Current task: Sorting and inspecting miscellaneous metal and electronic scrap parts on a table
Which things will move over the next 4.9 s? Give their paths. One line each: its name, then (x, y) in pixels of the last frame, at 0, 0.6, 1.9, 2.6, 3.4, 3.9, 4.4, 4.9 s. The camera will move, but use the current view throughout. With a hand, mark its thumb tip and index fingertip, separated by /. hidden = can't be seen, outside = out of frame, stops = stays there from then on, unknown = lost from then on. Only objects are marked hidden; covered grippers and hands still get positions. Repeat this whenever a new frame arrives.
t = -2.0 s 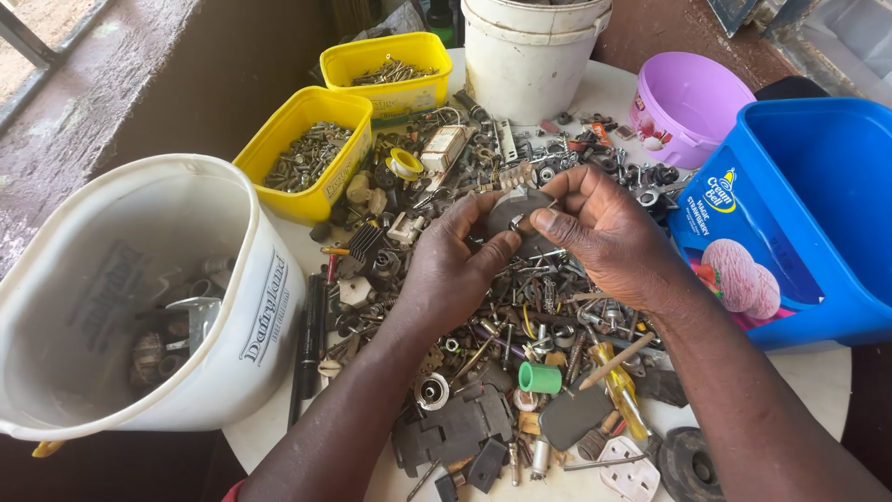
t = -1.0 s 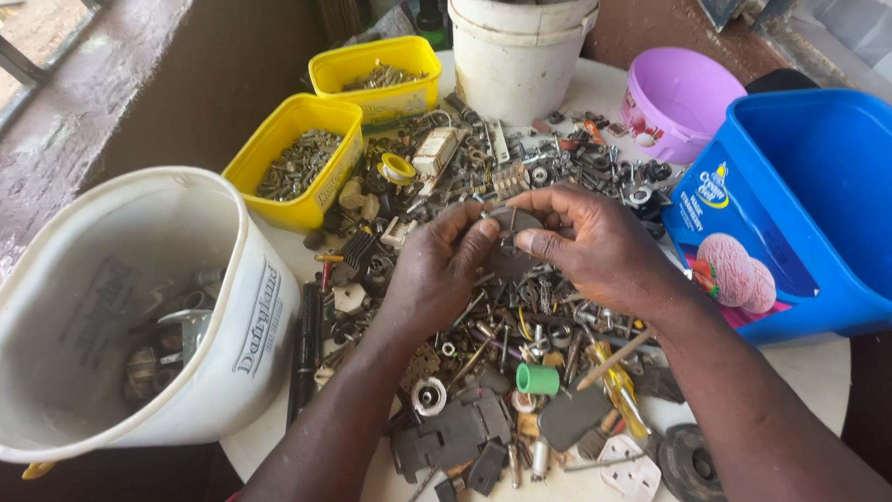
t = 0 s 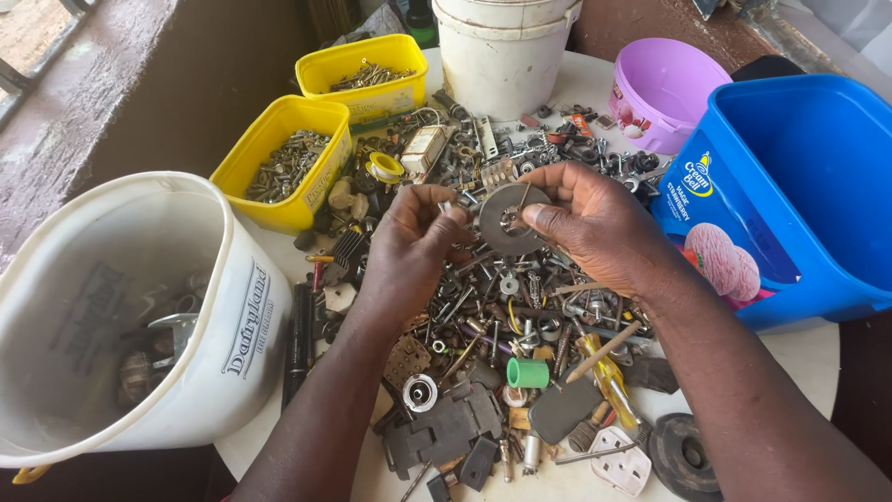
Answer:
dark ring magnet: (514, 219) (501, 239) (522, 214) (528, 221) (524, 210) (570, 160) (524, 197) (511, 207)
left hand: (459, 205)/(458, 203) (503, 240)/(494, 241) (518, 252)/(518, 208) (537, 278)/(524, 240) (504, 244)/(495, 253) (482, 231)/(477, 233) (514, 244)/(523, 205) (492, 227)/(510, 223)
right hand: (526, 213)/(518, 188) (508, 229)/(504, 208) (530, 191)/(508, 167) (525, 192)/(509, 178) (528, 186)/(522, 170) (600, 134)/(590, 138) (534, 188)/(516, 159) (527, 199)/(511, 187)

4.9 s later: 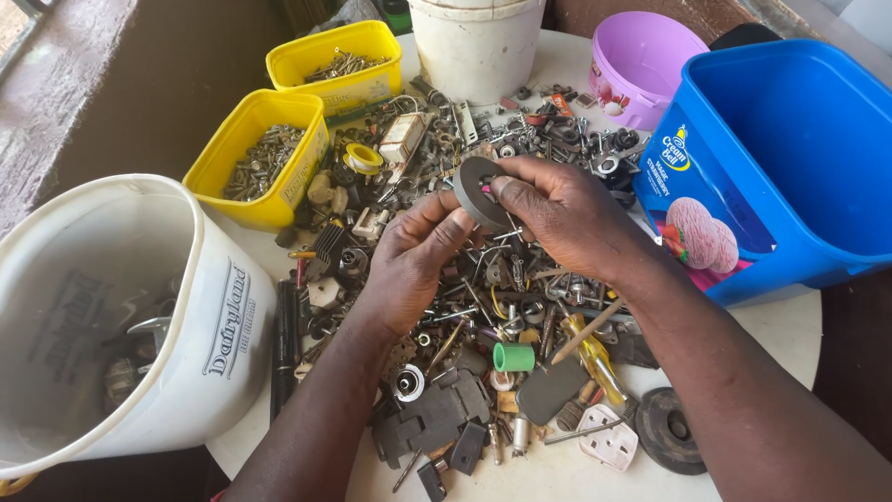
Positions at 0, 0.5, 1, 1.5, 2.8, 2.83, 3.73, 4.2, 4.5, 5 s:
dark ring magnet: (486, 192) (490, 213) (498, 188) (483, 198) (434, 185) (434, 188) (463, 217) (459, 229) (467, 228) (489, 197)
left hand: (467, 214)/(486, 208) (490, 223)/(485, 233) (481, 222)/(471, 198) (474, 222)/(455, 235) (415, 187)/(420, 194) (420, 191)/(423, 196) (444, 199)/(441, 237) (445, 202)/(421, 247) (441, 198)/(413, 251) (464, 215)/(428, 252)
right hand: (502, 183)/(488, 172) (471, 232)/(464, 179) (513, 206)/(475, 146) (491, 224)/(473, 153) (486, 247)/(470, 207) (482, 238)/(470, 198) (494, 198)/(489, 192) (477, 265)/(448, 182) (469, 271)/(471, 196) (483, 236)/(506, 164)

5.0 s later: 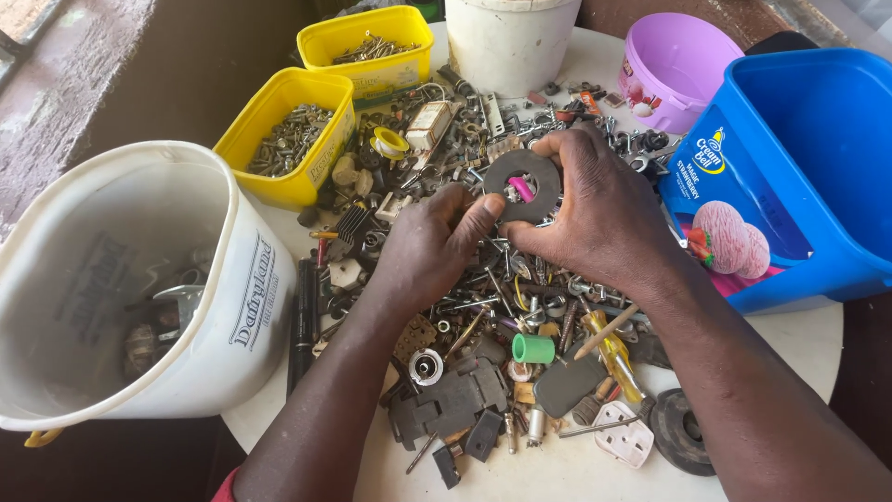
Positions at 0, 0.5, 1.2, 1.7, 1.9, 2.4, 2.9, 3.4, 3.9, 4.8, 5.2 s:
dark ring magnet: (521, 187) (530, 177) (546, 155) (535, 174) (541, 176) (722, 265) (700, 428) (737, 456) (790, 375) stops
dark round magnet with metal backing: (684, 431) (684, 431) (684, 431) (684, 431) (684, 431) (684, 431) (684, 437) (724, 465) (776, 384) (786, 384) (786, 384)
left hand: (496, 202)/(456, 238) (498, 201)/(484, 238) (472, 207)/(477, 181) (498, 207)/(493, 244) (478, 193)/(474, 229) (496, 208)/(458, 243) (497, 209)/(454, 248) (492, 210)/(465, 249) (490, 213)/(451, 246) (458, 204)/(464, 193) (456, 203)/(465, 194)
right hand: (511, 225)/(540, 155) (511, 213)/(539, 141) (535, 197)/(552, 104) (514, 212)/(528, 122) (529, 220)/(535, 128) (725, 335)/(696, 205) (697, 481)/(679, 384) (709, 495)/(697, 397) (765, 408)/(789, 334) (571, 249)/(593, 212) (587, 218)/(604, 183)

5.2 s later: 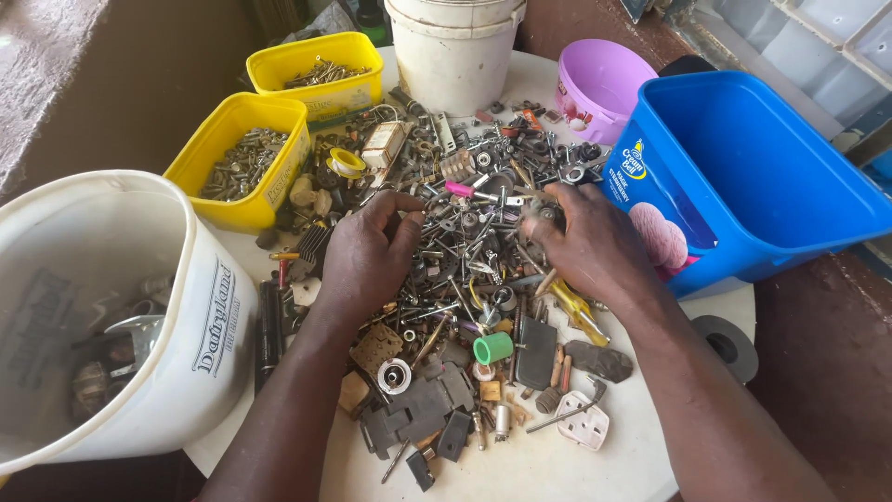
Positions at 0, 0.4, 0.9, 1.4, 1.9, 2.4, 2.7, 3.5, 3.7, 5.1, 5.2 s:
left hand: (412, 217)/(421, 207) (389, 208)/(402, 196) (370, 202)/(383, 185) (399, 215)/(412, 203) (468, 255)/(475, 214) (430, 214)/(433, 212) (398, 213)/(419, 196) (397, 212)/(405, 207) (395, 225)/(409, 206) (276, 247)/(287, 224) (262, 233)/(273, 213)
right hand: (534, 223)/(547, 191) (534, 204)/(535, 173) (490, 252)/(476, 246) (473, 268)/(458, 257) (512, 239)/(499, 230) (502, 267)/(480, 236) (497, 246)/(484, 232) (446, 194)/(443, 193) (460, 198)/(440, 198) (720, 187)/(696, 171) (732, 177)/(718, 187)

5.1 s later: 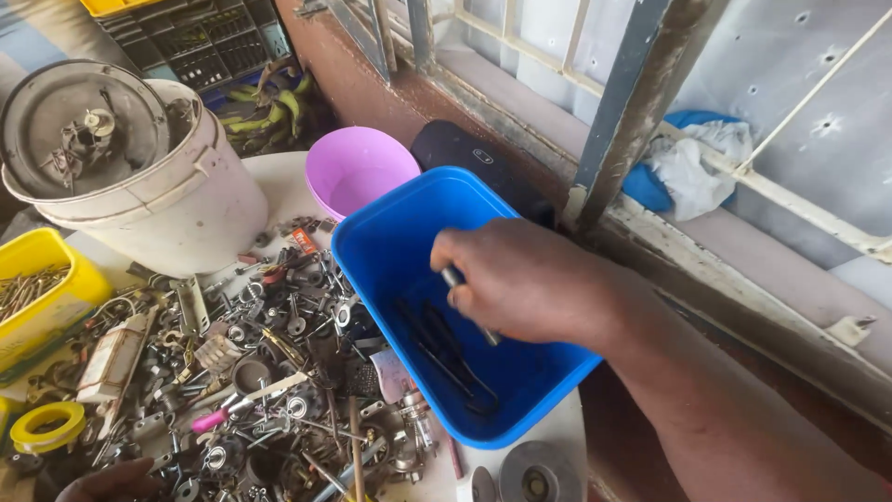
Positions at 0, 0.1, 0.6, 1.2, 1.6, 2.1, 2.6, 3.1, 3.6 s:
short metal rod: (471, 303) (468, 300) (403, 334) hidden hidden hidden hidden hidden hidden
small round metal bushing: hidden hidden hidden hidden hidden hidden hidden (196, 461) (151, 499)
left hand: (82, 479)/(94, 439) (57, 473)/(68, 436) (149, 477)/(160, 461) (84, 498)/(113, 441) (61, 484)/(66, 441) (151, 455)/(172, 427) (183, 479)/(193, 443) outside/(142, 470) outside
right hand: (463, 295)/(443, 272) (470, 279)/(465, 289) (455, 275)/(420, 255) (280, 445)/(292, 367) (220, 424)/(205, 358) (299, 384)/(271, 329) (215, 490)/(249, 485) (196, 451)/(204, 449) (174, 481)/(176, 435)

